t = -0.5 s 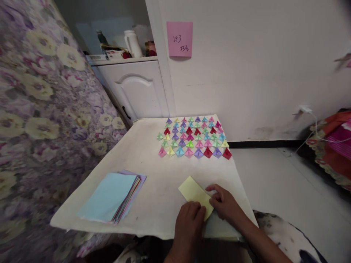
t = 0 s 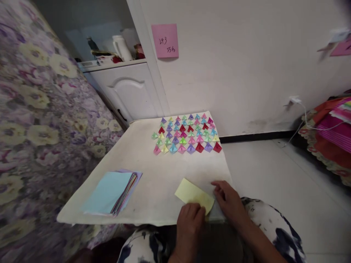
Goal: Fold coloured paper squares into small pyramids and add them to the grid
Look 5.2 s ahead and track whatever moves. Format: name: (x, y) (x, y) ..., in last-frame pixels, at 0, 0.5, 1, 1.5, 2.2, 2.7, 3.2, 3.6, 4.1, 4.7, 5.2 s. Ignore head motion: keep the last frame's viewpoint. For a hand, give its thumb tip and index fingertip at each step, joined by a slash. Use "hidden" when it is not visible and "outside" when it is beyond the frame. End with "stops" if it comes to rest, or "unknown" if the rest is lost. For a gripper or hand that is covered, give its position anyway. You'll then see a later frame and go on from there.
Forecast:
left hand: (204, 213)/(206, 211) (201, 209)/(205, 207) (198, 199)/(197, 207) (197, 196)/(196, 204) (197, 196)/(195, 203) (196, 196)/(195, 202) (197, 195)/(197, 197) (202, 208)/(209, 196) (205, 210)/(212, 197) (206, 212)/(215, 198) (205, 215)/(211, 199)
right hand: (217, 193)/(212, 185) (216, 205)/(211, 203) (214, 197)/(215, 199) (215, 196)/(216, 198) (215, 196)/(217, 199) (216, 196)/(216, 198) (216, 196)/(216, 197) (216, 196)/(217, 196) (226, 191)/(223, 191) (221, 196)/(215, 197) (221, 206)/(209, 197)

